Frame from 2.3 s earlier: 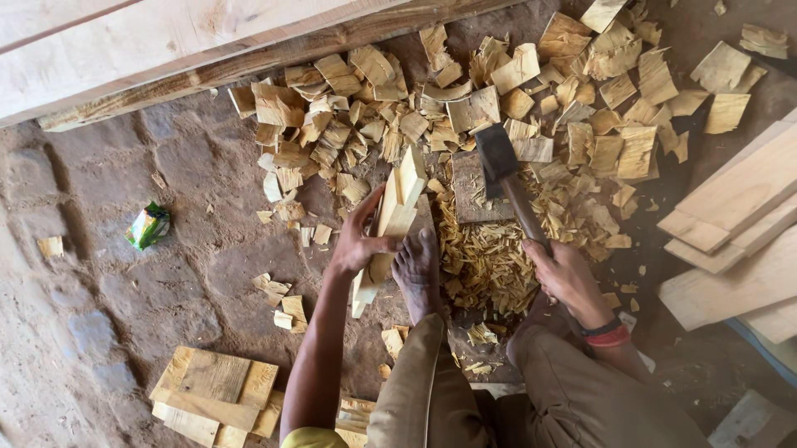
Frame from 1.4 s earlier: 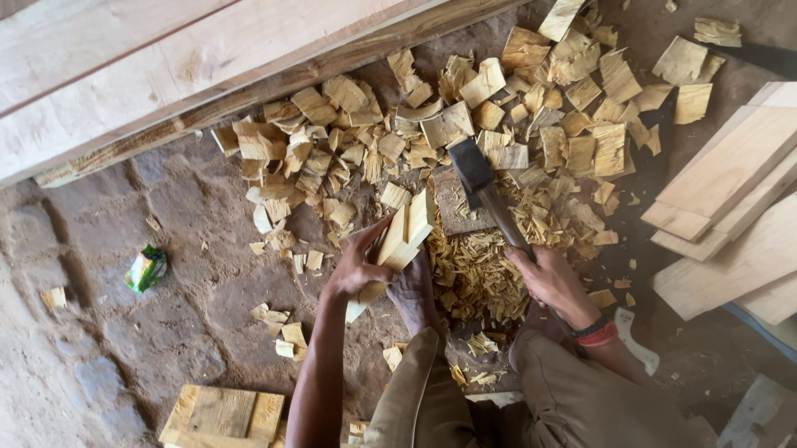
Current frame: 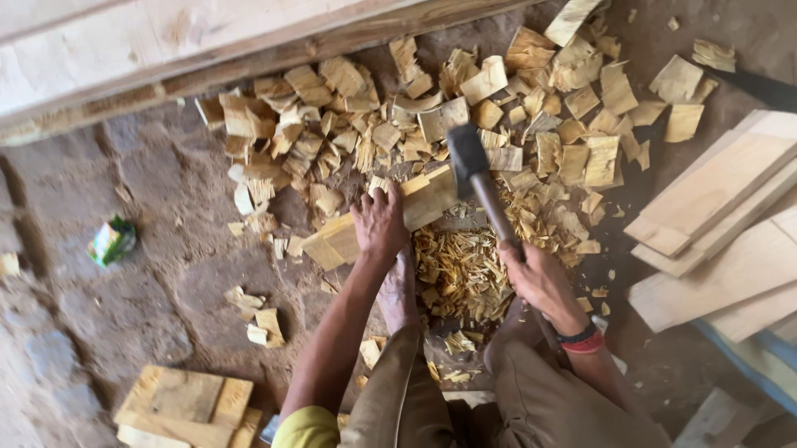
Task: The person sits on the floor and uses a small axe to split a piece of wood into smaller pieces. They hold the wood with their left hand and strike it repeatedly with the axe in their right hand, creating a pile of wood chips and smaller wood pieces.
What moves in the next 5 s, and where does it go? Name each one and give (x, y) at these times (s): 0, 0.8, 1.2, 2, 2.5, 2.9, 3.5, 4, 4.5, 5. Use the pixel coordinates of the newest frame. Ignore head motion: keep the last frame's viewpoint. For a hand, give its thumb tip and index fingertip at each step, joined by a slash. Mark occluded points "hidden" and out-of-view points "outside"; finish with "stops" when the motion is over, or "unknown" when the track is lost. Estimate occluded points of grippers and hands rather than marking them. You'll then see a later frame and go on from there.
small axe with dark head and wooden handle: (486, 193) (515, 137) (481, 169) (534, 147) (503, 186) (469, 188) (483, 181) (473, 186) (515, 149) (550, 131)
short yellow wooden plank with notched ends: (380, 218) (382, 220) (382, 221) (384, 224) (386, 223) (384, 222) (385, 233) stops
left hand: (392, 233)/(391, 185) (391, 231)/(399, 190) (392, 231)/(397, 183) (398, 231)/(398, 187) (402, 225)/(398, 185) (393, 228)/(397, 190) (395, 236)/(394, 193) (397, 230)/(394, 195) stops
right hand: (504, 247)/(502, 263) (531, 218)/(526, 230) (499, 218)/(499, 231) (538, 221)/(536, 237) (517, 242)/(521, 262) (485, 235)/(487, 249) (498, 230)/(498, 245) (486, 232)/(489, 248) (524, 214)/(522, 230) (554, 204)/(550, 223)

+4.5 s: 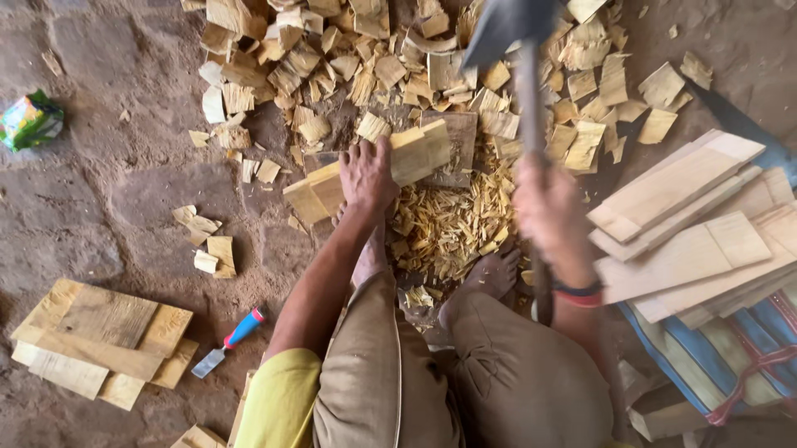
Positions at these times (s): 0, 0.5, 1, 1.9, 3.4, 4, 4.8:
small axe with dark head and wooden handle: (530, 100) (573, 85) (543, 93) (502, 106) (466, 174) (475, 156) (509, 135)
right hand: (524, 166)/(516, 183) (559, 158)/(548, 177) (543, 165)/(530, 182) (507, 168)/(503, 193) (471, 217)/(475, 233) (477, 203)/(476, 221) (508, 196)/(503, 210)

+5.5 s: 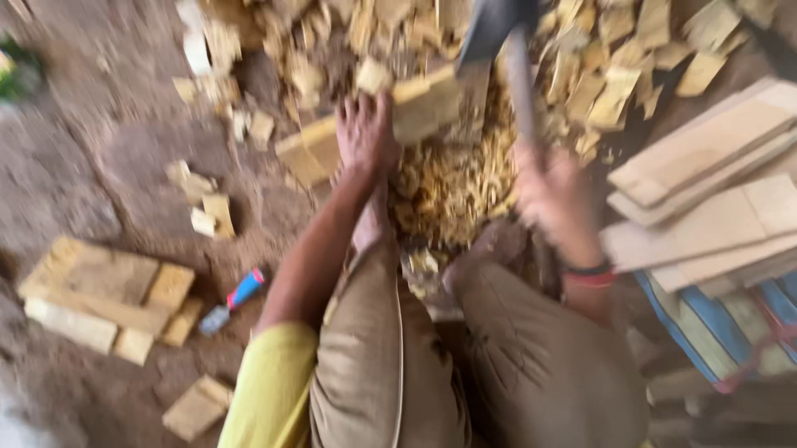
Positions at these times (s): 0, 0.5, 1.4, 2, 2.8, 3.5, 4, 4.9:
small axe with dark head and wooden handle: (522, 77) (495, 116) (502, 115) (496, 114) (492, 118) (487, 117) (505, 114) (501, 80)
short yellow wooden plank with notched ends: (367, 126) (365, 128) (367, 120) (357, 85) (364, 91) (362, 70) (371, 95) (369, 114)
left hand: (382, 136)/(384, 86) (372, 144)/(381, 85) (396, 148)/(390, 73) (368, 94)/(351, 30) (396, 123)/(371, 31) (371, 111)/(346, 3) (407, 127)/(398, 40) (397, 137)/(388, 79)
right hand: (523, 151)/(519, 168) (490, 164)/(488, 179) (496, 164)/(496, 182) (491, 164)/(492, 186) (488, 167)/(488, 190) (486, 168)/(485, 188) (497, 164)/(493, 183) (497, 139)/(492, 160)

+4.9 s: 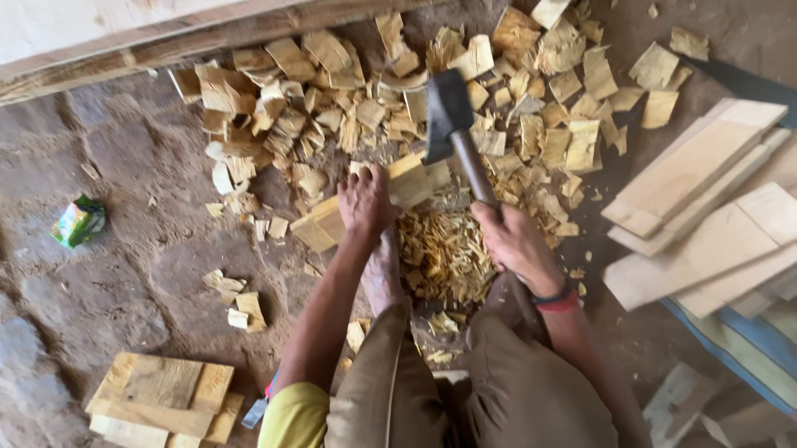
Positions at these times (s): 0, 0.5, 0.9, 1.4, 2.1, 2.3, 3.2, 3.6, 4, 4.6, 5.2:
small axe with dark head and wooden handle: (470, 159) (466, 181) (477, 147) (484, 178) (472, 184) (472, 185) (474, 184) (478, 183) (481, 183) (503, 128) (501, 99)
short yellow wooden plank with notched ends: (369, 202) (364, 200) (370, 196) (369, 188) (346, 160) (352, 193) (358, 195) (365, 192) (369, 199) (371, 193) (373, 193)
left hand: (397, 215)/(380, 169) (399, 214)/(381, 170) (402, 216)/(383, 167) (387, 203)/(397, 145) (354, 172)/(342, 160) (330, 197)/(334, 171) (354, 164)/(350, 167) (400, 204)/(380, 172) (394, 209)/(381, 181) (385, 190)/(382, 162) (394, 196)/(385, 164)
right hand: (478, 208)/(479, 226) (471, 220)/(474, 237) (483, 198)/(487, 222) (488, 225)/(490, 239) (476, 235)/(484, 243) (477, 232)/(483, 244) (480, 228)/(487, 247) (485, 229)/(488, 244) (485, 226)/(490, 243) (514, 185)/(513, 203) (510, 163)/(511, 178)

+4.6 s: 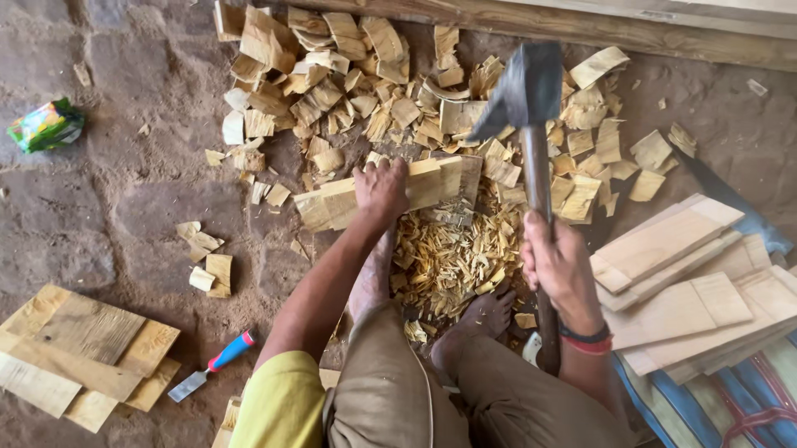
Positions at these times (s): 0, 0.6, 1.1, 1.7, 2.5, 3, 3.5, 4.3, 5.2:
small axe with dark head and wooden handle: (536, 168) (545, 143) (549, 142) (535, 170) (601, 169) (571, 172) (540, 182) (584, 178) (486, 206)
left hand: (394, 194)/(398, 166) (399, 202)/(398, 169) (402, 198)/(401, 172) (399, 204)/(400, 170) (401, 208)/(400, 171) (396, 207)/(397, 169) (398, 207)/(396, 163) (387, 209)/(393, 171) (388, 208)/(393, 164)
right hand: (533, 222)/(525, 238) (538, 201)/(531, 215) (544, 202)/(535, 220) (533, 226)/(524, 238) (575, 212)/(563, 236) (559, 226)/(551, 243) (536, 232)/(527, 243) (566, 211)/(556, 229) (482, 247)/(483, 265)

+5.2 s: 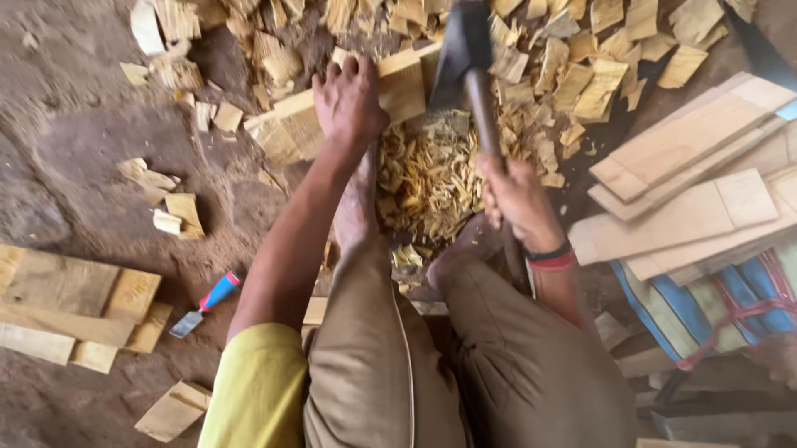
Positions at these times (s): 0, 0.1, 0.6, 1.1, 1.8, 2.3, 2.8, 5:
small axe with dark head and wooden handle: (482, 106) (513, 79) (478, 104) (471, 75) (475, 79) (528, 25) (493, 99) hidden
short yellow wooden plank with notched ends: (347, 105) (347, 104) (348, 104) (346, 103) (356, 103) (362, 102) (362, 90) (237, 382)
left hand: (365, 116)/(366, 58) (363, 111)/(368, 64) (360, 112)/(369, 52) (362, 109)/(367, 55) (372, 104)/(371, 66) (372, 108)/(372, 64) (389, 116)/(361, 32) (117, 368)/(80, 375)
right hand: (478, 158)/(479, 179) (511, 149)/(506, 164) (477, 159)/(475, 177) (476, 123)/(478, 145) (482, 129)/(484, 150) (522, 95)/(521, 120) (496, 148)/(499, 170) (481, 112)/(509, 115)

